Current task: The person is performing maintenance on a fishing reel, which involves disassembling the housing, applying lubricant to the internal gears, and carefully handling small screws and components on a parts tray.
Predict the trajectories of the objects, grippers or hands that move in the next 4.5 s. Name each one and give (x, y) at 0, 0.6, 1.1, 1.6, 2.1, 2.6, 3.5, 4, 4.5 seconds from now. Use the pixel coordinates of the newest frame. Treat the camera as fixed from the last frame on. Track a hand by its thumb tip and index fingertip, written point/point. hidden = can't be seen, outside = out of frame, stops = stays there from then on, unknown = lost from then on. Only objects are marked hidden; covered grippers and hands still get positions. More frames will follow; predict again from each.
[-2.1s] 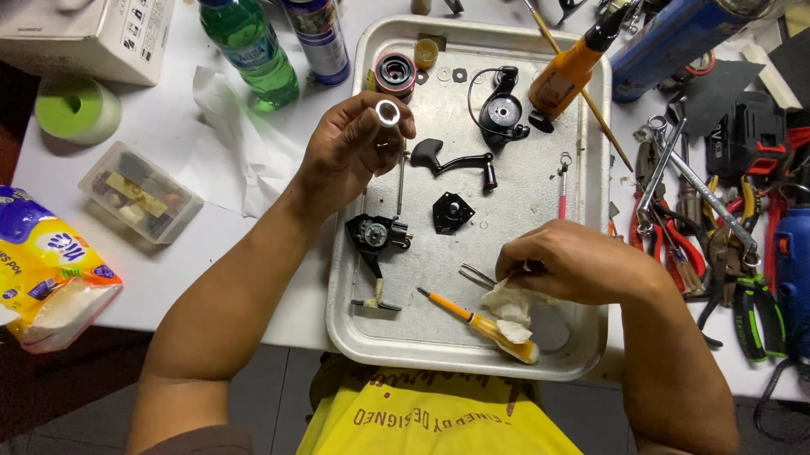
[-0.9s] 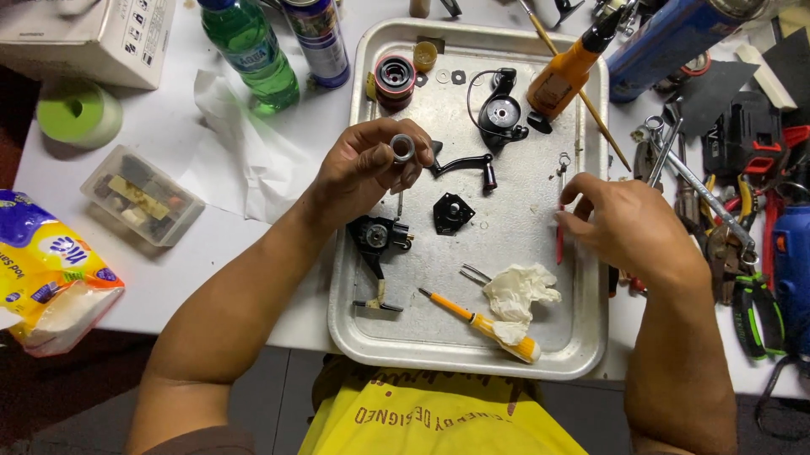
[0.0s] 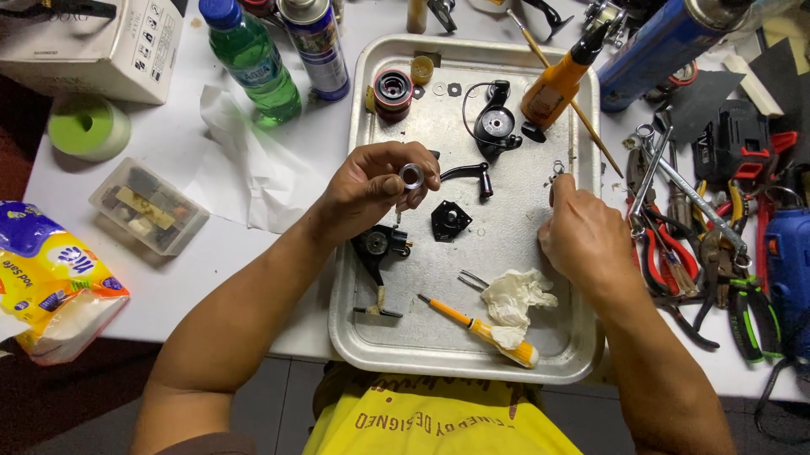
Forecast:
silver metal bearing ring: (411, 176) (411, 177) (439, 188) (442, 193) (449, 193) (452, 201) (433, 219) (438, 228) (439, 231)
small pink-handled brush: (556, 179) (580, 205) hidden hidden (435, 204) (459, 186) hidden hidden hidden
left hand: (400, 181)/(428, 168) (400, 187)/(428, 173) (431, 194)/(454, 186) (433, 200)/(456, 189) (451, 212)/(459, 180) (451, 218)/(461, 190) (420, 223)/(452, 229) (427, 230)/(455, 235) (429, 237)/(450, 240)
right hand: (558, 225)/(558, 211) (590, 195)/(570, 193) (574, 216)/(547, 199) (488, 228)/(475, 212) (465, 230)/(477, 211) (475, 221)/(489, 207) (488, 228)/(488, 220) (510, 243)/(494, 234) (508, 223)/(500, 214)

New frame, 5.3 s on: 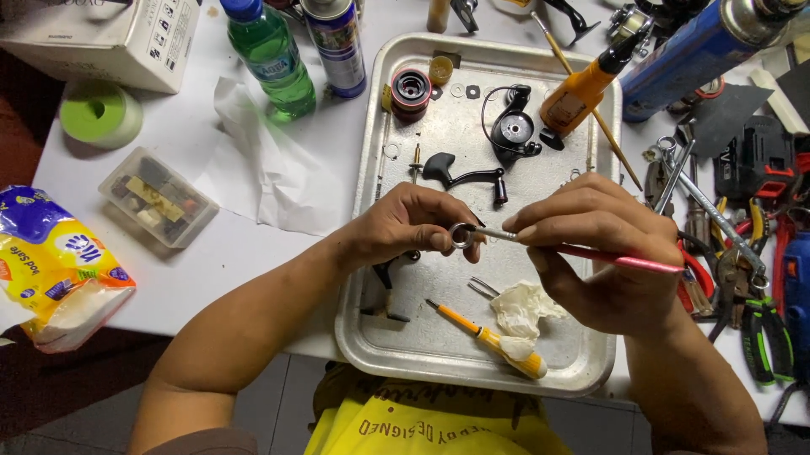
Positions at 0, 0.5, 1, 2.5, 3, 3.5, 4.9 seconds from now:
silver metal bearing ring: (462, 235) (462, 230) (466, 225) (468, 241) (471, 245) (476, 245) (455, 214)
small pink-handled brush: (573, 250) (576, 251) (558, 259) (511, 235) (505, 238) (509, 241) (553, 267)
left hand: (449, 246)/(476, 236) (452, 248)/(474, 222) (471, 245)/(474, 216) (459, 257)/(478, 228) (466, 250)/(482, 230) (460, 244)/(482, 229) (440, 220)/(467, 209)
right hand: (526, 240)/(525, 239) (546, 247)/(524, 229) (513, 252)/(505, 241) (474, 258)/(482, 224) (469, 254)/(475, 227) (476, 263)/(479, 230) (516, 266)/(498, 242)

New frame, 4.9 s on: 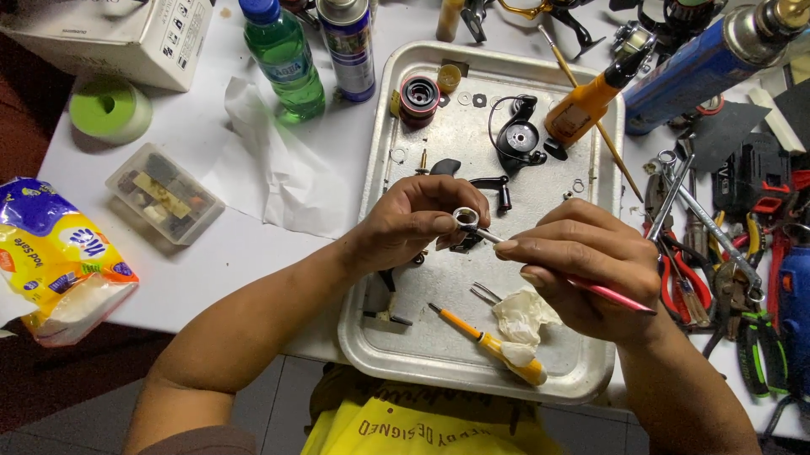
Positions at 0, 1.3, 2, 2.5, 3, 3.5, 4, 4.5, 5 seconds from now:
silver metal bearing ring: (466, 219) (477, 237) (484, 220) (466, 212) (472, 224) stops
small pink-handled brush: (562, 273) (522, 253) (520, 234) (582, 266) (575, 283) (590, 260) (589, 270) (580, 274) (594, 263)
left hand: (451, 224)/(476, 215) (466, 248)/(488, 229) (486, 235)/(483, 206) (454, 220)/(478, 199) (462, 233)/(481, 213) stops
right hand: (526, 271)/(508, 247) (491, 248)/(490, 240) (500, 227)/(495, 222) (551, 264)/(531, 231) (541, 279)/(517, 248) (564, 255)/(535, 233) (557, 262)/(532, 242) (550, 270)/(524, 249) (565, 258)/(540, 236)

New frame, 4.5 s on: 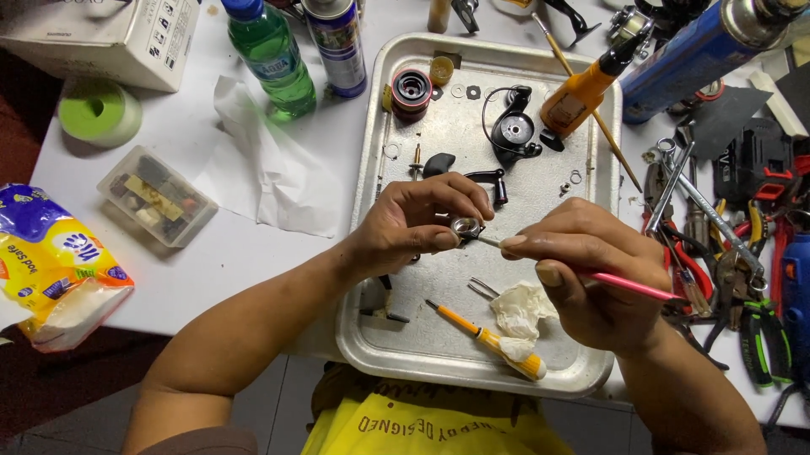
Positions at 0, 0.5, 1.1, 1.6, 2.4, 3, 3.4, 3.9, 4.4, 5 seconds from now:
silver metal bearing ring: (464, 226) (463, 224) (469, 228) (478, 232) (468, 197) (466, 193) (467, 194) (466, 196) (464, 189) (472, 201)
small pink-handled brush: (573, 269) (588, 257) (586, 267) (594, 251) (550, 266) (531, 267) (523, 269) (501, 268) (595, 237) (606, 245)
left hand: (454, 241)/(474, 218) (452, 236)/(475, 213) (459, 240)/(476, 216) (476, 248)/(482, 220) (450, 206)/(473, 197) (448, 200)/(474, 187) (449, 201)/(470, 192) (447, 195)/(472, 189) (446, 196)/(463, 188) (461, 212)/(473, 201)
right hand: (543, 266)/(516, 244) (558, 253)/(532, 230) (556, 255)/(526, 238) (557, 239)/(535, 221) (526, 254)/(511, 233) (512, 256)/(500, 235) (507, 259)/(495, 236) (488, 255)/(467, 243) (571, 219)/(558, 201) (599, 256)/(579, 238)

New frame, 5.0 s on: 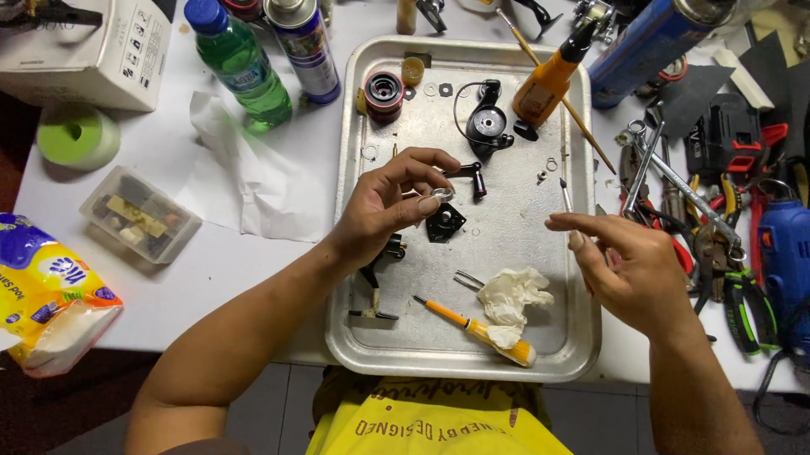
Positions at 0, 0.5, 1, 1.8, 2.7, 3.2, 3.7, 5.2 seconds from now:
silver metal bearing ring: (443, 193) (454, 214) (455, 216) (461, 235) (473, 251) (572, 204) (624, 164) (566, 188)
small pink-handled brush: (572, 225) (542, 170) (539, 173) (540, 208) stops
crumpled stained tissue: (513, 298) (513, 298) (513, 298) (482, 279) (478, 278) (478, 278) (491, 276) (493, 292)
left hand: (433, 205)/(445, 194) (454, 229)/(457, 201) (455, 229)/(456, 202) (461, 250)/(465, 224) (472, 261)/(474, 234) (482, 288)/(497, 222) (483, 279)/(481, 258) (413, 258)/(427, 210)
right hand: (574, 238)/(554, 222) (545, 202)/(549, 188) (537, 205)/(546, 194) (493, 271)/(482, 245) (490, 252)/(462, 246) (588, 215)/(557, 201) (638, 175)/(618, 163) (574, 198)/(560, 183)

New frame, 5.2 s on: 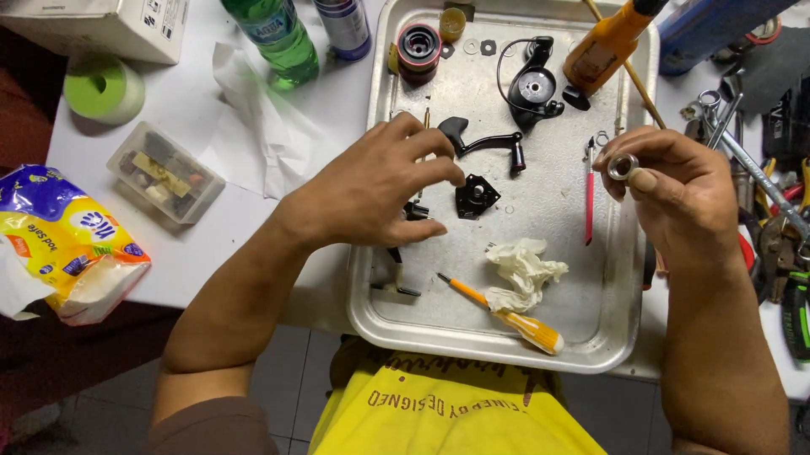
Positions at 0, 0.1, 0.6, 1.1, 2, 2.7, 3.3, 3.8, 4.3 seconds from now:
silver metal bearing ring: (623, 166) (619, 167) (610, 174) (597, 185) (537, 228) hidden hidden (537, 229) (534, 222)
left hand: (441, 233)/(460, 182) (437, 246)/(462, 197) (426, 219)/(456, 224) (437, 220)/(469, 214) (529, 242)/(576, 194) (541, 234)/(573, 214) (540, 227)/(579, 228) (535, 248)/(545, 214) (527, 230)/(530, 210)
right hand: (632, 177)/(616, 159) (628, 179)/(613, 159) (622, 185)/(606, 163) (612, 195)/(591, 175) (554, 234)/(522, 209) (557, 235)/(517, 198) (568, 228)/(528, 216) (548, 232)/(521, 219) (549, 230)/(528, 216)

